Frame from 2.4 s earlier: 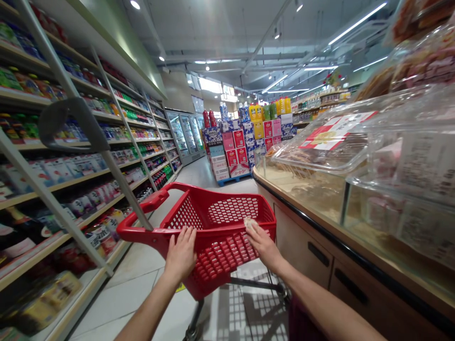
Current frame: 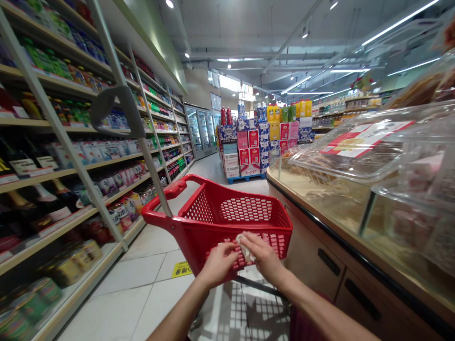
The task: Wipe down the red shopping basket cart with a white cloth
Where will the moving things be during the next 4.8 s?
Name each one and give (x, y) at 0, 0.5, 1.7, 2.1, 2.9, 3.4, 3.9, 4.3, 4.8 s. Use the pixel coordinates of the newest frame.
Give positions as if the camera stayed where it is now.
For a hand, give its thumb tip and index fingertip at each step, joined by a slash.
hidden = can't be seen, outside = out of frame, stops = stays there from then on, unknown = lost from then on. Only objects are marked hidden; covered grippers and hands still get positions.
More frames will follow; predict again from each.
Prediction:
red shopping basket cart: (225, 227) (226, 231) (229, 242) (227, 246) (227, 240) (232, 243) (231, 248) (228, 258) (227, 253)
white patterned cloth: (245, 247) (245, 228) (180, 236) (206, 238) (293, 227) (239, 234) (190, 235) (149, 191) (143, 210)
left hand: (234, 252)/(238, 248) (207, 242)/(207, 222) (154, 248)/(160, 222) (159, 251)/(163, 225) (159, 251)/(162, 226) (161, 260)/(164, 230) (160, 263)/(167, 232) (164, 268)/(171, 235) (157, 254)/(163, 237)
right hand: (252, 248)/(241, 238) (252, 250)/(243, 243) (188, 232)/(177, 222) (221, 238)/(206, 226) (295, 233)/(284, 222) (251, 240)/(237, 229) (199, 244)/(185, 237) (151, 199)/(136, 193) (146, 210)/(127, 207)

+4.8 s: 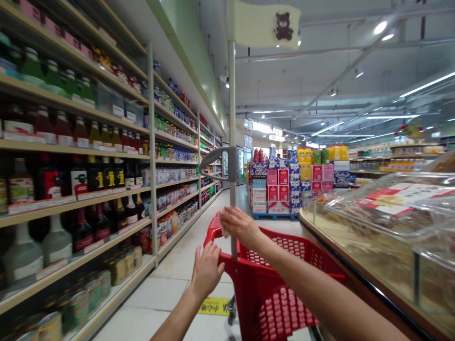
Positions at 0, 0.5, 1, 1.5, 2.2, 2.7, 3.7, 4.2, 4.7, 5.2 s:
red shopping basket cart: (274, 277) (275, 272) (271, 277) (278, 268) (275, 273) (270, 278) (247, 309) stops
white patterned cloth: (225, 225) (233, 263) (276, 260) (293, 249) (272, 251) (242, 243) (277, 260) (259, 262) (263, 309) (262, 301)
left hand: (220, 263)/(223, 251) (222, 265)/(223, 262) (261, 267)/(258, 244) (256, 257)/(251, 243) (274, 252)/(269, 238) (249, 255)/(253, 246) (268, 258)/(271, 250) unknown
right hand: (227, 226)/(217, 222) (234, 262)/(225, 258) (282, 267)/(272, 257) (293, 250)/(284, 247) (274, 262)/(268, 234) (280, 258)/(273, 239) (276, 262)/(271, 252) (292, 258)/(283, 268) (298, 278)/(281, 275) (300, 279)/(289, 261)

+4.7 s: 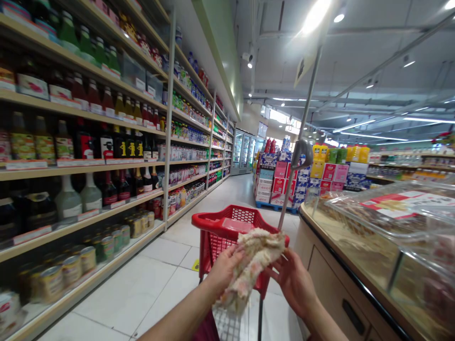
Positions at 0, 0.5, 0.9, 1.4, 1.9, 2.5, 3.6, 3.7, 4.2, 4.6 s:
red shopping basket cart: (235, 248) (235, 248) (235, 248) (235, 248) (241, 245) (244, 245) (240, 250) (240, 249) (246, 246) (246, 244)
white patterned cloth: (250, 263) (250, 257) (247, 269) (241, 246) (233, 229) (208, 227) (238, 233) (222, 229) (234, 229) (243, 226)
left hand: (251, 255)/(253, 247) (232, 241)/(229, 228) (224, 241)/(224, 245) (235, 242)/(240, 226) (244, 238)/(246, 224) (235, 223)/(236, 219) (246, 237)/(250, 227) (232, 230)/(234, 221) (259, 232)/(259, 223) (251, 228)/(251, 219)
right hand: (284, 247)/(270, 245) (284, 248)/(278, 236) (270, 257)/(275, 268) (256, 239)/(245, 237) (270, 234)/(269, 243) (271, 234)/(266, 236) (277, 238)/(271, 237) (278, 238)/(271, 238) (292, 233)/(285, 224) (288, 233)/(284, 223)

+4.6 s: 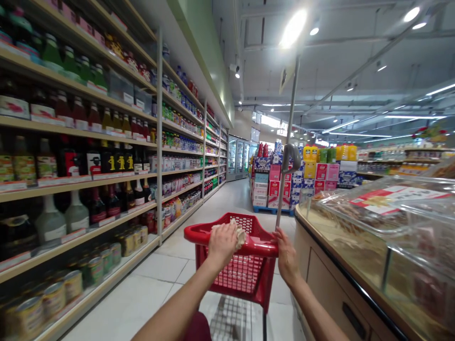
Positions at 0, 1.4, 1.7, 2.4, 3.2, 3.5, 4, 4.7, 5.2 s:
red shopping basket cart: (235, 255) (235, 255) (235, 252) (243, 255) (245, 254) stops
white patterned cloth: (235, 235) (252, 243) (256, 242) (278, 238) (258, 232) (278, 236) (255, 235) (285, 234) (261, 232)
left hand: (243, 236)/(243, 227) (220, 235)/(223, 229) (223, 237)/(224, 229) (233, 238)/(231, 229) (242, 238)/(238, 229) (243, 239)/(239, 229) (238, 244)/(239, 231) (237, 242)/(234, 234) (225, 240)/(221, 233)
right hand: (280, 240)/(276, 228) (262, 241)/(257, 237) (263, 245)/(258, 238) (275, 245)/(270, 235) (256, 245)/(255, 230) (277, 246)/(271, 234) (263, 245)/(258, 233) (282, 242)/(277, 229) (270, 243)/(266, 230)

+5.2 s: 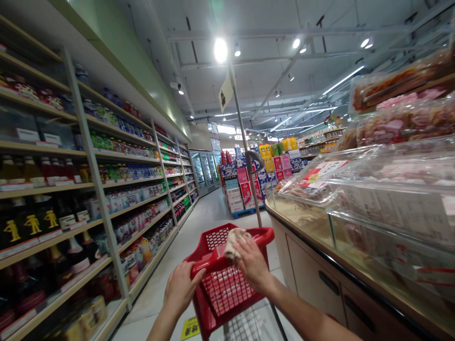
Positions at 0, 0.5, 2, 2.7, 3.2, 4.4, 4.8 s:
red shopping basket cart: (227, 271) (227, 270) (221, 285) (223, 287) (225, 286) stops
white patterned cloth: (235, 243) (236, 240) (255, 249) (249, 259) (254, 258) (277, 227) (269, 237)
left hand: (200, 270)/(196, 264) (226, 275)/(222, 261) (218, 311)/(214, 283) (224, 320)/(220, 284) (224, 320)/(221, 283) (226, 316)/(224, 281) (226, 316)/(224, 281)
right hand: (246, 251)/(239, 239) (241, 248)/(231, 241) (262, 255)/(254, 246) (258, 263)/(251, 254) (262, 262)/(255, 256) (275, 246)/(268, 237) (272, 251)/(264, 242)

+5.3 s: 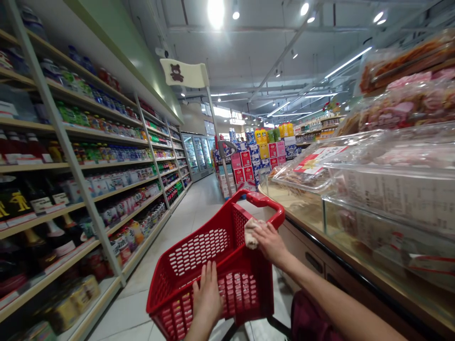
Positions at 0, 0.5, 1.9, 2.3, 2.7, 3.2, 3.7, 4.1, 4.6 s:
white patterned cloth: (252, 233) (271, 233) (268, 226) (266, 261) (263, 238) (259, 233) (254, 238) (250, 239) (260, 227)
right hand: (262, 234)/(254, 229) (273, 244)/(266, 237) (274, 224)/(267, 217) (275, 263)/(262, 254) (271, 241)/(261, 234) (265, 231)/(254, 227) (265, 231)/(254, 226) (260, 239)/(248, 233) (258, 238)/(249, 228)

